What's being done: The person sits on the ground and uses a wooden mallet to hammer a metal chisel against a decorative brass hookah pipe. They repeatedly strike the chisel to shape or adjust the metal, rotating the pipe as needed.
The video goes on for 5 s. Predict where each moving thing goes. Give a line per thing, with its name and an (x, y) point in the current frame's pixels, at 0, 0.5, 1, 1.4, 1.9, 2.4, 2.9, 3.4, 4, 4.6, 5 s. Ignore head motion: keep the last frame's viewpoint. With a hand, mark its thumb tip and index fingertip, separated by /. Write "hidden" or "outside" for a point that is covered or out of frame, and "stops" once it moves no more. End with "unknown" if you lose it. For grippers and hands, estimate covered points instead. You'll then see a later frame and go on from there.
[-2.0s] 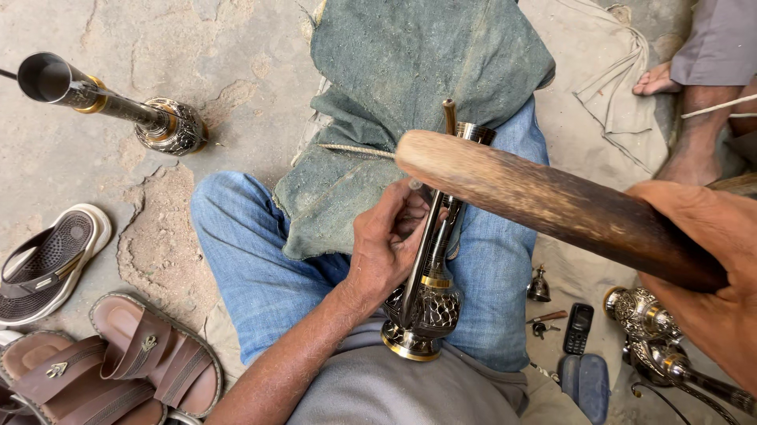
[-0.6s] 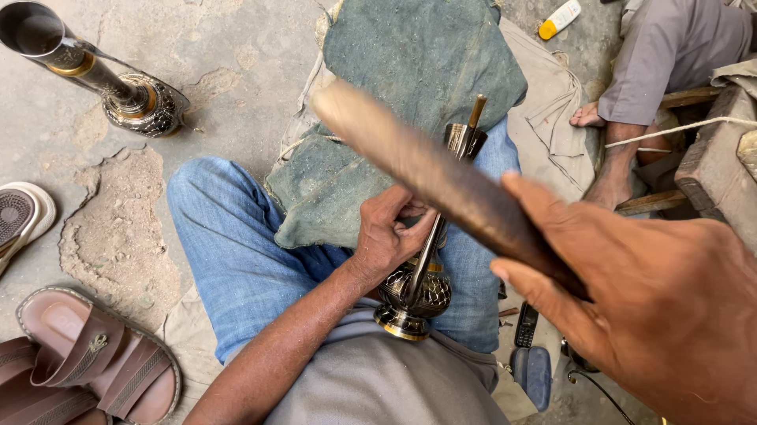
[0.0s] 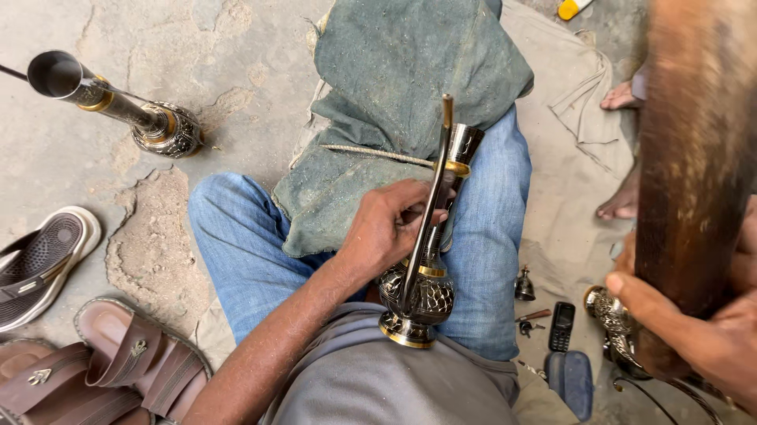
wooden mallet stick: (695, 165) (567, 222) (549, 242) (552, 232) (534, 252) (554, 266) (654, 299) (645, 139) (575, 178) (633, 159) (525, 200)
metal chisel: (442, 198) (437, 192) (436, 207) (452, 197) (468, 211) (472, 214) (463, 203) (454, 192) (431, 200) (414, 206) (429, 198)
left hand: (442, 218)/(443, 191) (440, 221)/(428, 195) (438, 227)/(436, 193) (441, 228)/(447, 188) (452, 233)/(463, 202) (453, 233)/(465, 203) (435, 215)/(431, 178) (450, 222)/(451, 180) (438, 222)/(437, 187) (427, 226)/(417, 200) (441, 220)/(426, 186)
right hand: (613, 287)/(631, 250) (601, 280)/(609, 223) (597, 280)/(594, 225) (581, 284)/(584, 262) (546, 283)/(554, 290) (564, 299)/(581, 280) (617, 290)/(623, 280) (612, 245)/(623, 225) (599, 227)/(612, 195) (612, 300)/(628, 246) (580, 298)/(578, 198)

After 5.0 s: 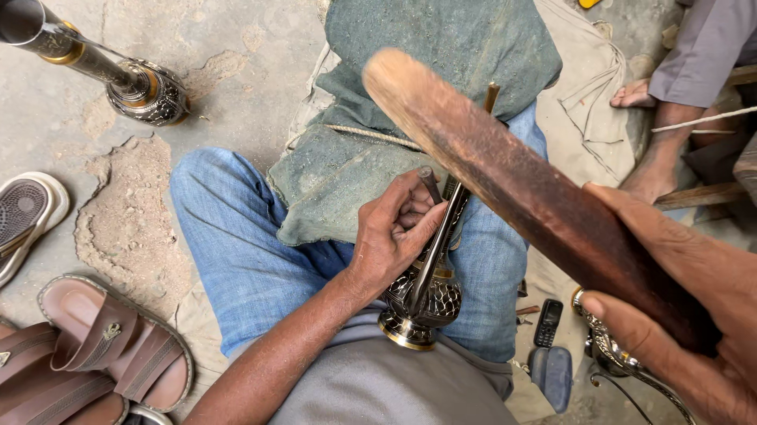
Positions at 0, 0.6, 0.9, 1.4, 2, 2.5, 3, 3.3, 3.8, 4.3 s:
wooden mallet stick: (538, 198) (526, 238) (541, 234) (722, 146) (652, 297) (627, 184) (553, 231) (618, 208) (614, 292) (532, 300)
metal chisel: (432, 188) (419, 182) (412, 179) (401, 173) (445, 196) (444, 203) (463, 206) (476, 210) (457, 181) (501, 264)
left hand: (443, 212)/(430, 175) (456, 215)/(452, 192) (457, 208)/(451, 190) (420, 189)/(413, 172) (446, 224)/(444, 183) (441, 232)/(438, 191) (453, 233)/(465, 191) (461, 233)/(473, 195) (447, 212)/(451, 188) (455, 238)/(491, 210)
right hand: (588, 304)/(595, 200) (592, 344)/(594, 247) (575, 333)/(565, 232) (648, 298)/(673, 245) (582, 299)/(607, 294) (576, 298)/(581, 276) (577, 305)/(587, 274) (570, 310)/(580, 282) (560, 308)/(569, 300) (501, 341)/(506, 321)

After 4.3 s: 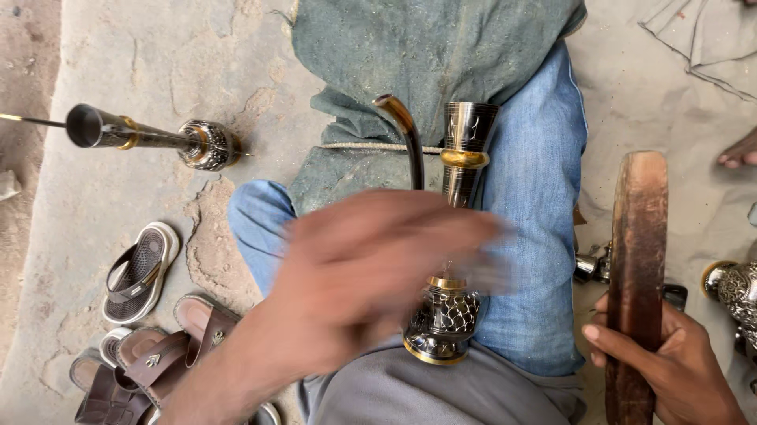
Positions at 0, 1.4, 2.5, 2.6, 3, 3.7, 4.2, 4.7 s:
wooden mallet stick: (636, 283) (637, 301) (647, 270) (632, 267) (598, 263) (670, 292) (654, 282) (675, 326)
metal chisel: (485, 277) (526, 249) (543, 219) (543, 221) (535, 225) (561, 253) (552, 239) (551, 245)
left hand: (435, 253)/(463, 220) (528, 224)/(542, 243) (529, 190)/(515, 200) (528, 195)/(522, 208) (530, 199)/(550, 214) (549, 220)/(544, 225) (533, 229)/(541, 215) (526, 225)/(556, 221)
right hand: (596, 334)/(602, 311) (586, 283)/(606, 285) (579, 290)/(597, 290) (585, 288)/(604, 288) (582, 278)/(597, 281) (596, 280)/(607, 286) (592, 292)/(609, 297) (605, 300)/(617, 309)

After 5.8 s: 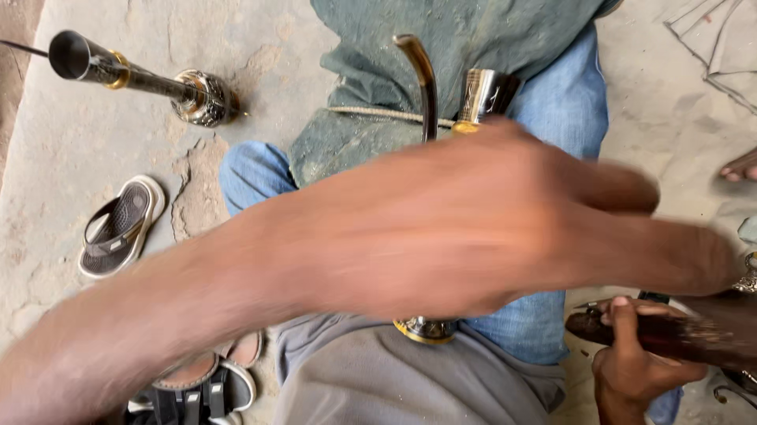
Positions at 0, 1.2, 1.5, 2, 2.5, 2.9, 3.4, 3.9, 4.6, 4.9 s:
wooden mallet stick: (668, 333) outside (661, 231) (665, 242) (660, 235) (683, 208) (645, 198) (710, 200) (653, 365) (681, 333)
metal chisel: hidden (487, 119) (453, 181) (494, 114) (526, 147) (535, 149) (538, 142) (533, 140) (532, 163) (536, 159)
left hand: (554, 224)/(632, 214) (485, 157)/(488, 110) (480, 201)/(468, 177) (480, 149)/(495, 110) (501, 169)/(527, 145) (502, 171)/(552, 133) (506, 170)/(526, 142) (501, 169)/(507, 144) (500, 179)/(550, 154) (503, 177)/(553, 152)
right hand: (611, 301)/(617, 308) (680, 278)/(702, 251) (568, 305)/(588, 269) (595, 309)/(617, 275) (630, 291)/(660, 256) (634, 288)/(645, 281) (624, 266)/(635, 266) (621, 266)/(632, 262) (646, 305)/(642, 314) (644, 300)/(653, 316)

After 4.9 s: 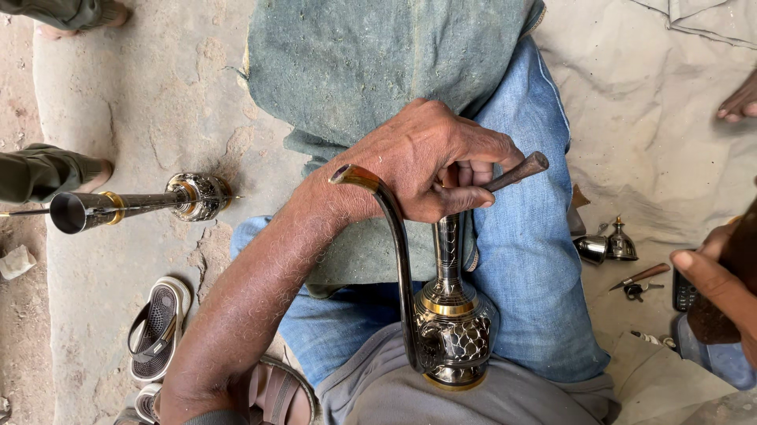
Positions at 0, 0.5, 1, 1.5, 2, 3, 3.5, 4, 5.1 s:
wooden mallet stick: (731, 283) (727, 299) (682, 181) (671, 151) (662, 67) (685, 126) (696, 153) outside (644, 52)
metal chisel: (512, 176) (477, 163) (498, 162) (493, 166) (472, 157) (471, 164) (495, 170) (459, 152) hidden
left hand: (487, 200)/(526, 166) (473, 202)/(488, 147) (486, 199)/(511, 140) (484, 203)/(497, 149) (471, 193)/(468, 143) (472, 198)/(467, 148) (485, 199)/(493, 148) (461, 188)/(456, 147) (455, 186)/(444, 138)
right hand: (681, 259)/(695, 272) (699, 264)/(707, 262) (701, 254)/(713, 223) (708, 206)/(719, 194) (712, 147)/(723, 131) (707, 142)/(718, 124) (715, 237)/(719, 223) (734, 230)/(743, 213) (718, 66)/(731, 38)

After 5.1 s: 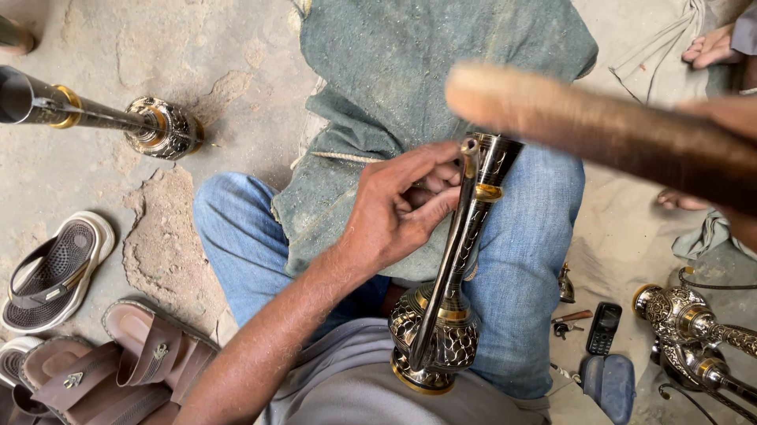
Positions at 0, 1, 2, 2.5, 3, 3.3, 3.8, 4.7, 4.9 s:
wooden mallet stick: (615, 130) (629, 68) (509, 233) (611, 199) (549, 208) (580, 242) (588, 257) outside outside
metal chisel: hidden (464, 158) (342, 211) (315, 139) (287, 196) (353, 235) (430, 197) (564, 193) (563, 193)
engraved brass vessel with curved spout: (446, 293) (446, 293) (446, 280) (488, 257) (479, 236) (479, 274) (468, 292) (486, 296) (486, 296)
left hand: (458, 195)/(464, 146) (468, 196)/(466, 142) (349, 218)/(339, 204) (306, 130)/(329, 131) (301, 178)/(295, 156) (370, 228)/(369, 213) (432, 235)/(434, 208) (540, 227)/(567, 169) (543, 225)/(573, 172)
right hand: (666, 159)/(678, 140) (669, 159)/(681, 138) (462, 327)/(455, 269) (513, 261)/(520, 237) (491, 272)/(494, 239) (507, 278)/(512, 237) (545, 312)/(551, 257) (748, 222)/(753, 206) (732, 208)/(736, 180)

